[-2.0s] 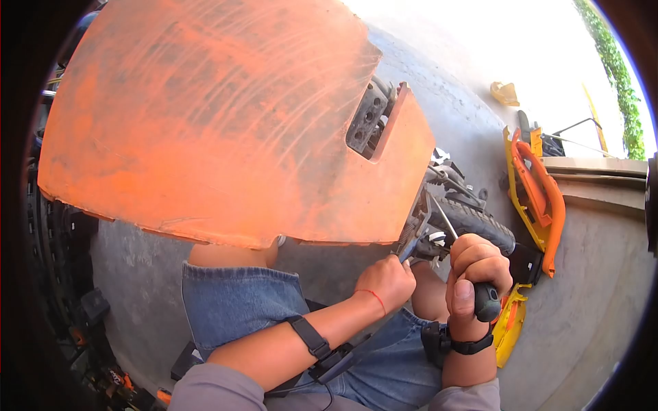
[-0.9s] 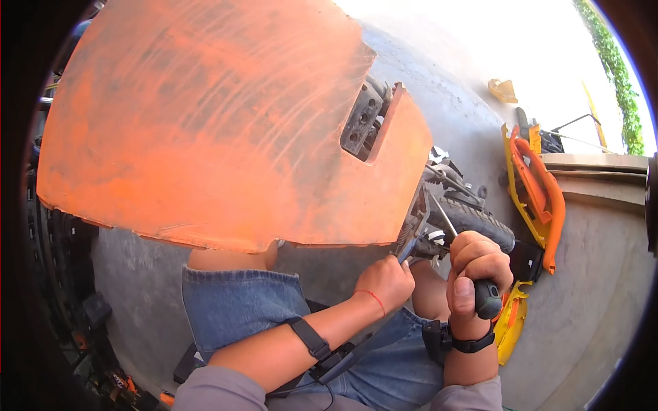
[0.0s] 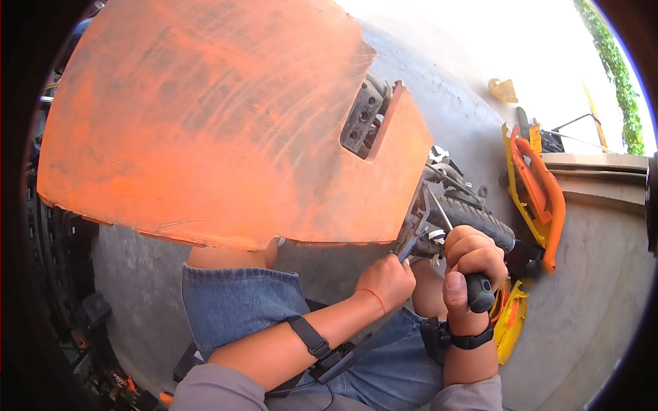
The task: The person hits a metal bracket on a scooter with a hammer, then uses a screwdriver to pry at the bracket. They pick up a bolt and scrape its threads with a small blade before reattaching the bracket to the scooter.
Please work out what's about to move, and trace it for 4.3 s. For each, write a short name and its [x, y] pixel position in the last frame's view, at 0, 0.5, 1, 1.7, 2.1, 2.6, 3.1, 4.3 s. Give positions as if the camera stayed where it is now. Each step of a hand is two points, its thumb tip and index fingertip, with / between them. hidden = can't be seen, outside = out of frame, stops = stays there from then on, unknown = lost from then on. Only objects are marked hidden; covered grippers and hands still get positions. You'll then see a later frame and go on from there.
long screwdriver with black handle: [459, 241] [487, 242] [505, 239] [528, 233] [524, 227] [511, 213] [524, 242] [497, 238]
metal kickstand with mounting bracket: [414, 235] [414, 236] [416, 236] [431, 241] [410, 229] [419, 232] [413, 232] [411, 225]
left hand: [406, 262]/[392, 271] [405, 263]/[391, 270] [408, 265]/[396, 273] [414, 264]/[403, 269] [403, 257]/[393, 264] [415, 260]/[410, 272] [400, 250]/[401, 262] [402, 239]/[410, 256]
right hand: [445, 278]/[458, 272] [510, 267]/[508, 262] [534, 255]/[525, 253] [571, 233]/[555, 241] [568, 221]/[552, 231] [556, 216]/[543, 220] [571, 281]/[554, 263] [505, 287]/[508, 270]

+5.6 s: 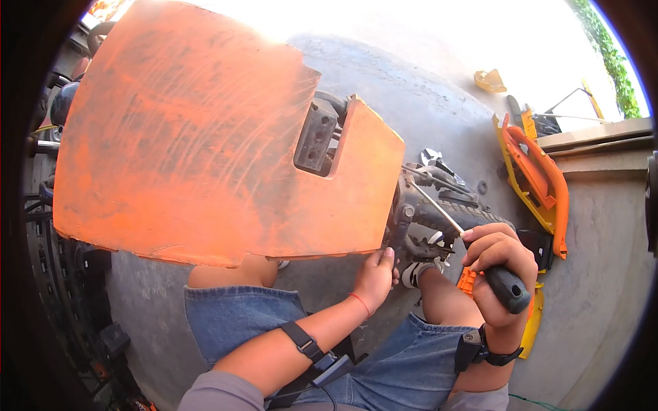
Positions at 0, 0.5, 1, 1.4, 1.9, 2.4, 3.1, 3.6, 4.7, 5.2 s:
long screwdriver with black handle: [465, 235] [486, 219] [481, 216] [470, 211] [456, 211] [450, 220] [454, 227] [466, 225] [480, 239] [473, 245]
right hand: [482, 280]/[483, 268] [504, 252]/[514, 249] [496, 245]/[504, 233] [485, 237]/[492, 224] [469, 241]/[476, 229] [455, 244]/[459, 234] [461, 258]/[469, 250] [474, 254]/[481, 245] [495, 267]/[506, 257] [480, 268]/[494, 263]

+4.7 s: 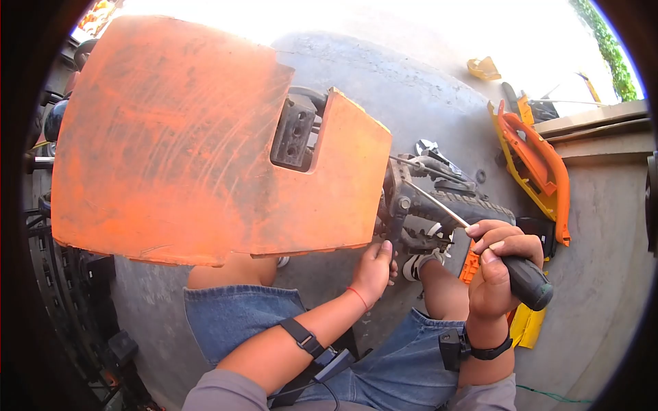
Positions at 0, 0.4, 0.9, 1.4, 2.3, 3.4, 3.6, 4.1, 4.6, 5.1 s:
long screwdriver with black handle: [470, 228] [463, 235] [456, 227] [444, 218] [451, 222] [440, 227] [445, 215] [447, 215] [444, 211] [439, 212]
right hand: [487, 258]/[499, 247] [471, 260]/[486, 254] [463, 256]/[477, 251] [446, 244]/[455, 240] [458, 252]/[469, 245] [443, 253]/[448, 245] [445, 244]/[451, 237] [451, 240]/[454, 231] [448, 238]/[452, 232] [441, 237]/[444, 232]

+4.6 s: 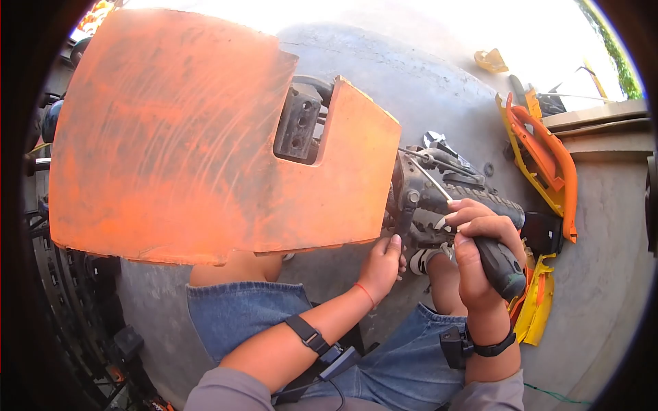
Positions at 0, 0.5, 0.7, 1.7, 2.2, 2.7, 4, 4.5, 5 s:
long screwdriver with black handle: [458, 207] [452, 207] [451, 207] [468, 233] [473, 243] [461, 219] [462, 208] [547, 228] [546, 223]
metal kickstand with mounting bracket: [405, 218] [406, 218] [405, 218] [405, 219] [406, 220] [406, 219] [406, 219] [409, 221] [429, 218]
left hand: [397, 235]/[404, 251] [397, 235]/[405, 251] [396, 236]/[404, 251] [397, 235]/[404, 251] [397, 235]/[404, 251] [397, 236]/[404, 251] [397, 236]/[405, 251] [423, 243]/[415, 264] [430, 234]/[431, 259]
right hand: [461, 235]/[465, 229] [454, 233]/[457, 228] [454, 233]/[458, 227] [477, 264]/[484, 255] [482, 274]/[495, 268] [467, 261]/[476, 255] [460, 240]/[466, 237] [568, 243]/[574, 237] [563, 222]/[567, 213]

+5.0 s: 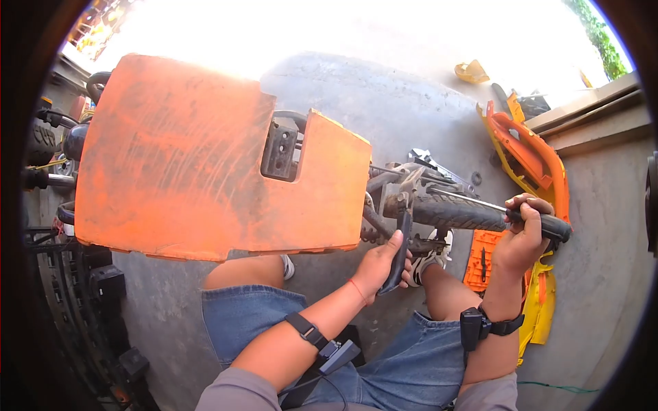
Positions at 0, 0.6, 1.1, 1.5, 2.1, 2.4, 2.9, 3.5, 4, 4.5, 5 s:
long screwdriver with black handle: [504, 210] [512, 214] [531, 370] [422, 382] [417, 375] [421, 353] [427, 308] [427, 308] [427, 308] [427, 308] hidden
metal kickstand with mounting bracket: [404, 223] [410, 224] [407, 223] [393, 228] [357, 249] [343, 242] [328, 272] [326, 275] [332, 284] [333, 288] [337, 310]
bolt with washer: hidden hidden hidden hidden [434, 307] [434, 307] [434, 300] [442, 309] [468, 314] [504, 321] [504, 393]
left hand: [404, 236]/[411, 260] [412, 238]/[416, 257] [405, 278]/[395, 265] [399, 307]/[394, 297] [367, 324]/[382, 319] [353, 313]/[367, 307] [329, 295]/[341, 286] [321, 291]/[330, 282] [327, 295]/[335, 286] [327, 322]/[340, 315] [311, 379]/[314, 378]
right hand: [529, 208]/[532, 200] [531, 210]/[534, 204] [515, 349]/[523, 343] [416, 369]/[417, 368] [418, 360]/[414, 359] [418, 347]/[422, 351] [428, 301]/[433, 303] [444, 306]/[441, 305] [433, 282]/[436, 287] [504, 317]/[499, 317] [513, 377]/[495, 389]

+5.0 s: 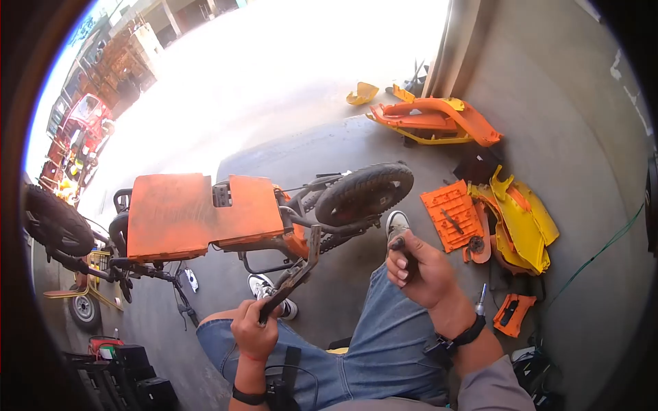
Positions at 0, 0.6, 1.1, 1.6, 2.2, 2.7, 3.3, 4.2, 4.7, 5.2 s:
metal kickstand with mounting bracket: [292, 279] [305, 282] [302, 283] [307, 213] [315, 210] [314, 202] stops
bolt with washer: [397, 244] [341, 284] [338, 264] [350, 247] [357, 244] [345, 252] [336, 258] [325, 206] [289, 190] [278, 186]
small dark blade: [452, 222] [452, 222] [452, 222] [452, 222] [452, 222] [452, 222] [451, 221] [444, 187] [342, 194] [327, 211]
left hand: [270, 312]/[266, 303] [278, 319]/[273, 311] [281, 315]/[275, 307] [310, 243]/[301, 238] [318, 241]/[315, 232] [328, 254]/[341, 248] [326, 259]/[330, 260] [318, 210]/[329, 209] [291, 200]/[300, 192] [283, 197]/[289, 187]
right hand: [409, 234]/[394, 249] [362, 274]/[347, 280] [353, 258]/[345, 263] [358, 242]/[355, 251] [363, 241]/[356, 243] [390, 258]/[394, 238] [463, 222]/[464, 222] [436, 180]/[436, 181] [321, 197]/[319, 188] [310, 198]/[305, 189]

